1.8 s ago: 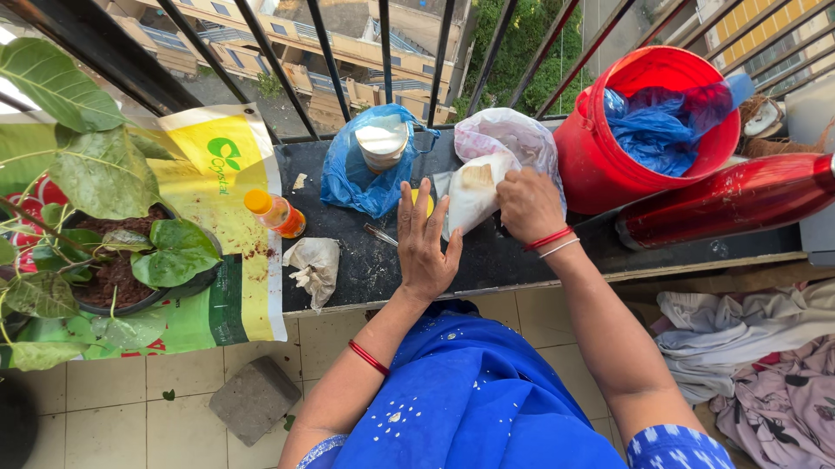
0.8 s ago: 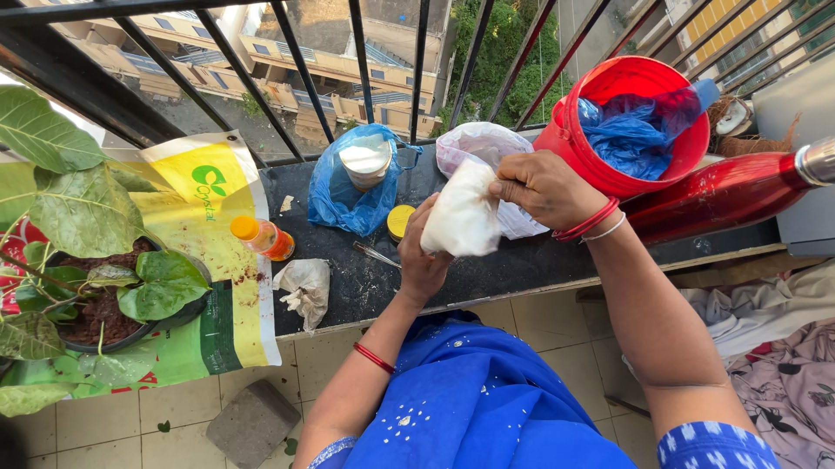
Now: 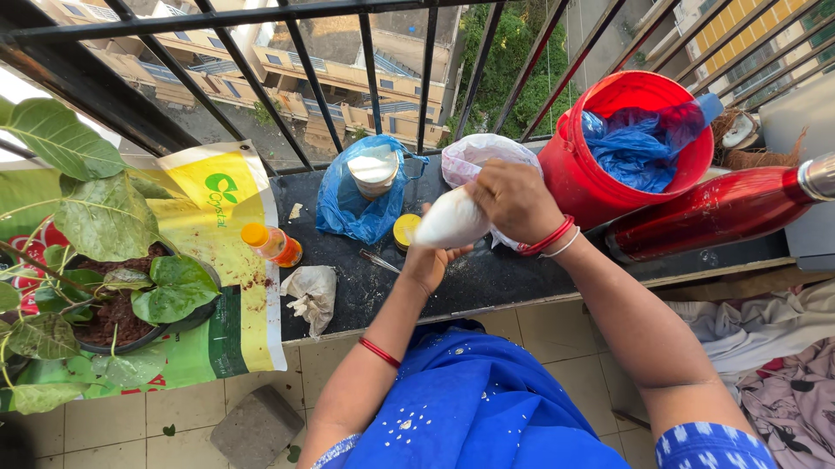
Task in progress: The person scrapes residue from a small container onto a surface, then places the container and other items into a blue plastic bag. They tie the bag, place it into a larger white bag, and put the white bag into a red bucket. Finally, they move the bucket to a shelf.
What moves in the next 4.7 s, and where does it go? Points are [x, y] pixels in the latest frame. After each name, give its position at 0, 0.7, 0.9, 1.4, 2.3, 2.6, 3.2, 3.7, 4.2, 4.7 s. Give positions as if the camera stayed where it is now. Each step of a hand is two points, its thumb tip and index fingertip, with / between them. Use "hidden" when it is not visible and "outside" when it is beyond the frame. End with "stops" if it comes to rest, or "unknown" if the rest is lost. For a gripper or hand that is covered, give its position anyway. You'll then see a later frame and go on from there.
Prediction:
white powder packet: [451, 220] [462, 201] [457, 209] [461, 227] [439, 215] [445, 211] [448, 144] [410, 158] hidden hidden
blue plastic bag with supplies: [361, 193] [361, 193] [361, 193] [361, 193] [361, 193] [361, 193] [361, 193] [376, 177] [378, 147] [378, 132]
left hand: [433, 214]/[453, 207] [464, 238]/[437, 208] [416, 205]/[440, 220] [438, 240]/[429, 201] [421, 210]/[439, 204] [425, 202]/[442, 209] [403, 189]/[340, 160] [376, 181]/[335, 151] [379, 185]/[333, 156] [368, 193]/[324, 170]
right hand: [468, 187]/[489, 196] [484, 168]/[490, 189] [483, 192]/[503, 196] [486, 186]/[489, 209] [464, 201]/[454, 190] [452, 248]/[456, 190] [464, 167]/[481, 150] [410, 189]/[434, 163] [385, 188]/[387, 170] [370, 173]/[377, 169]

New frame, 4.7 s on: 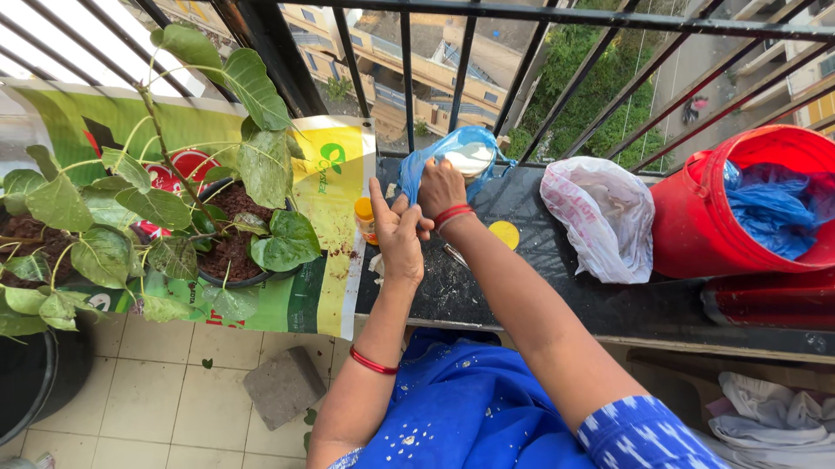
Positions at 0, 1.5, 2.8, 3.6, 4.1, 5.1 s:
small jar with yellow lid: [502, 236] [502, 236] [469, 178] [455, 195] [471, 220] [471, 220]
small knotted beige pouch: [377, 267] [377, 267] [377, 267] [377, 267] [395, 286] [418, 279]
blue plastic bag with supplies: [444, 160] [445, 156] [452, 175] [447, 176] [451, 206] [451, 206]
left hand: [416, 207]/[374, 178] [419, 204]/[372, 166] [416, 190]/[365, 152] [418, 189]/[378, 150] [404, 192]/[396, 166] [392, 261]/[425, 239]
right hand: [418, 182]/[425, 177] [420, 198]/[423, 194] [464, 195]/[487, 169] [448, 213]/[463, 199] [408, 280]/[401, 261] [432, 261]/[437, 255]

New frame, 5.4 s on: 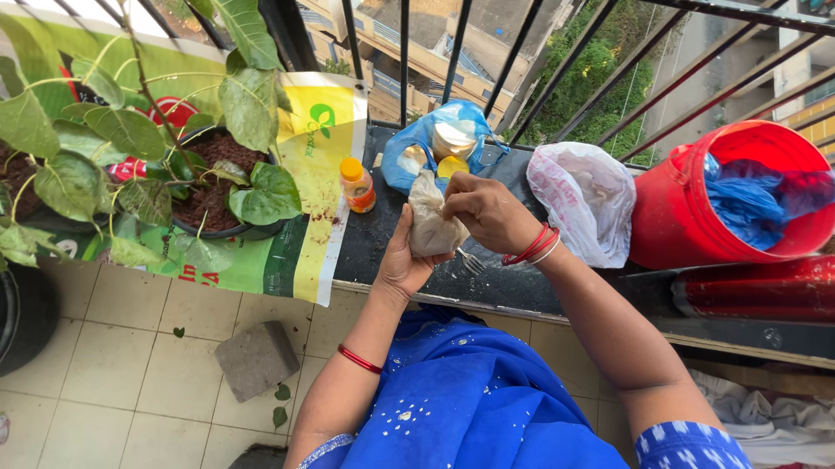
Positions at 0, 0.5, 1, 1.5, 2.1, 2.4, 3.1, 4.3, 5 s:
small knotted beige pouch: [433, 219] [450, 212] [454, 214] [463, 215] [471, 221] [477, 219] [476, 223] [480, 224] [477, 232]
left hand: [402, 207]/[438, 203] [428, 211]/[447, 197] [435, 213]/[448, 201] [452, 215]/[457, 204] [462, 216]/[469, 207] [437, 229]/[457, 202] [452, 204]/[473, 200] [496, 263]/[452, 223] [458, 208]/[483, 227]
right hand: [450, 216]/[445, 217] [469, 225]/[465, 211] [469, 232]/[474, 224] [476, 234]/[485, 225] [478, 226]/[477, 212] [485, 217]/[487, 214] [491, 218]/[490, 219] [496, 213]/[498, 220] [484, 220]/[487, 225]

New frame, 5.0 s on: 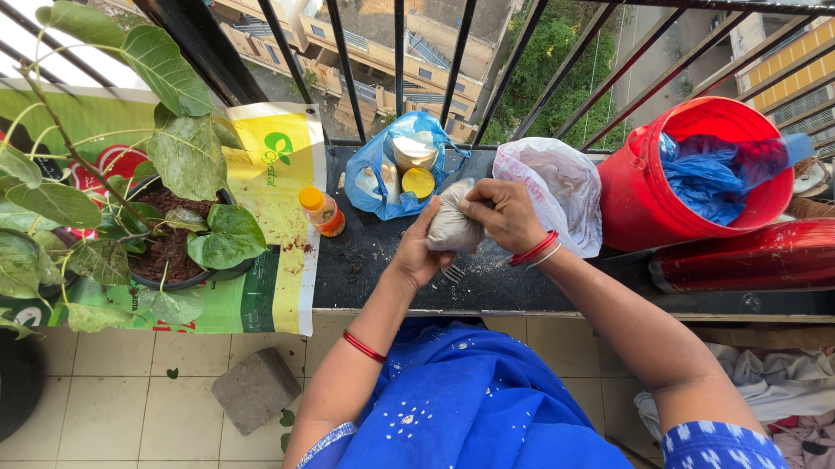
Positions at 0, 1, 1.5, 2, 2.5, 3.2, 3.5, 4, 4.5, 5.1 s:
small knotted beige pouch: [455, 220] [442, 210] [443, 200] [440, 161] hidden hidden hidden hidden hidden hidden
blue plastic bag with supplies: [397, 167] [397, 167] [397, 167] [397, 167] [401, 139] [400, 130] [393, 125] [393, 141] [409, 171] [421, 188]
left hand: [435, 194]/[464, 209] [457, 229]/[443, 198] [440, 201]/[442, 196] [395, 175]/[335, 141] [411, 167]/[393, 127] [417, 162]/[383, 123] [418, 163]/[387, 121] [392, 146]/[378, 127] [394, 84]/[376, 66] [431, 148]/[412, 106]
right hand: [463, 205]/[467, 209] [453, 188]/[459, 192] [446, 233]/[448, 186] [449, 159]/[450, 155] [410, 150]/[410, 161] [403, 157]/[405, 131] [403, 156]/[401, 140] [443, 128]/[455, 103] [407, 145]/[405, 131] [439, 186]/[431, 175]

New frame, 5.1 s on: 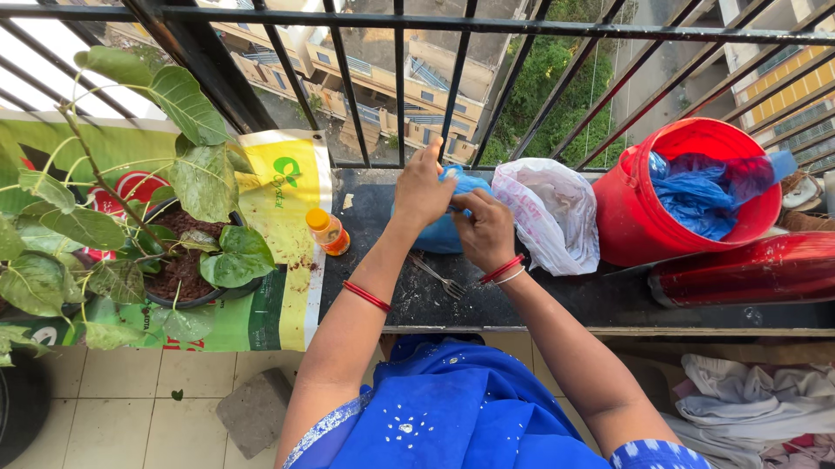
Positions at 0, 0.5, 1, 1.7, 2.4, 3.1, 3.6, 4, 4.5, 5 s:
blue plastic bag with supplies: [444, 215] [441, 235] [458, 232] [437, 233] [439, 239] [441, 245] [427, 256] [438, 247] [440, 253] [444, 248]
left hand: [453, 177]/[438, 136] [444, 188]/[436, 159] [448, 198]/[460, 165] [438, 175]/[440, 179] [450, 172]/[450, 166] [445, 183]/[448, 174] [422, 221]/[420, 214] [440, 215]/[428, 195] [444, 242]/[453, 180] [439, 227]/[414, 171]
right hand: [458, 215]/[452, 203] [457, 189]/[447, 181] [455, 176]/[465, 184] [442, 216]/[439, 206] [447, 244]/[468, 249] [451, 268]/[475, 278] [455, 243]/[453, 255] [431, 269]/[440, 270] [450, 224]/[451, 221] [446, 216]/[449, 212]

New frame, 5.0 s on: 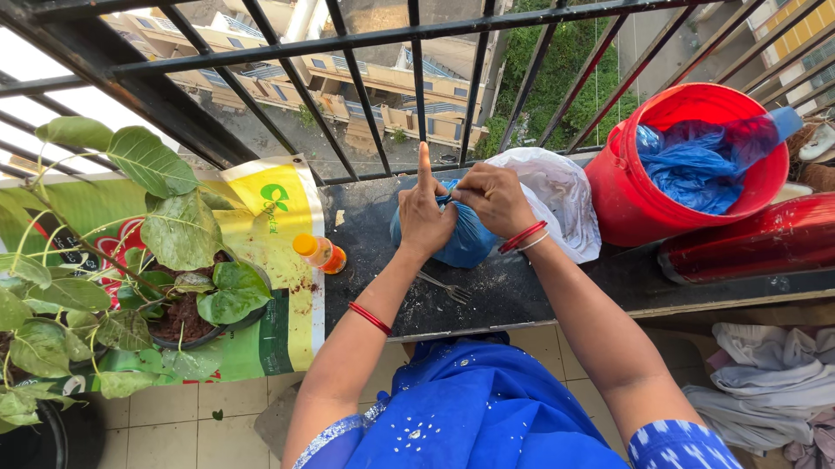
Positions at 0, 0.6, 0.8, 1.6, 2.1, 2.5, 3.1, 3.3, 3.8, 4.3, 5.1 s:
blue plastic bag with supplies: [455, 229] [453, 227] [455, 227] [464, 224] [454, 224] [448, 221] [450, 216] [451, 214] [462, 206] [450, 204] [457, 215]
left hand: [450, 204]/[417, 146] [457, 191]/[462, 161] [461, 190]/[467, 162] [454, 197]/[474, 174] [439, 197]/[408, 143] [436, 192]/[401, 152] [436, 184]/[403, 151] [439, 182]/[427, 144] [435, 166]/[415, 134] [412, 185]/[410, 180] [399, 192]/[411, 180]
right hand: [455, 194]/[458, 190] [456, 213]/[455, 203] [459, 213]/[459, 205] [471, 182]/[468, 179] [462, 187]/[465, 176] [445, 198]/[445, 194] [442, 194]/[451, 194] [447, 192]/[455, 191] [475, 191]/[483, 193] [451, 192]/[453, 179] [490, 203]/[495, 197]

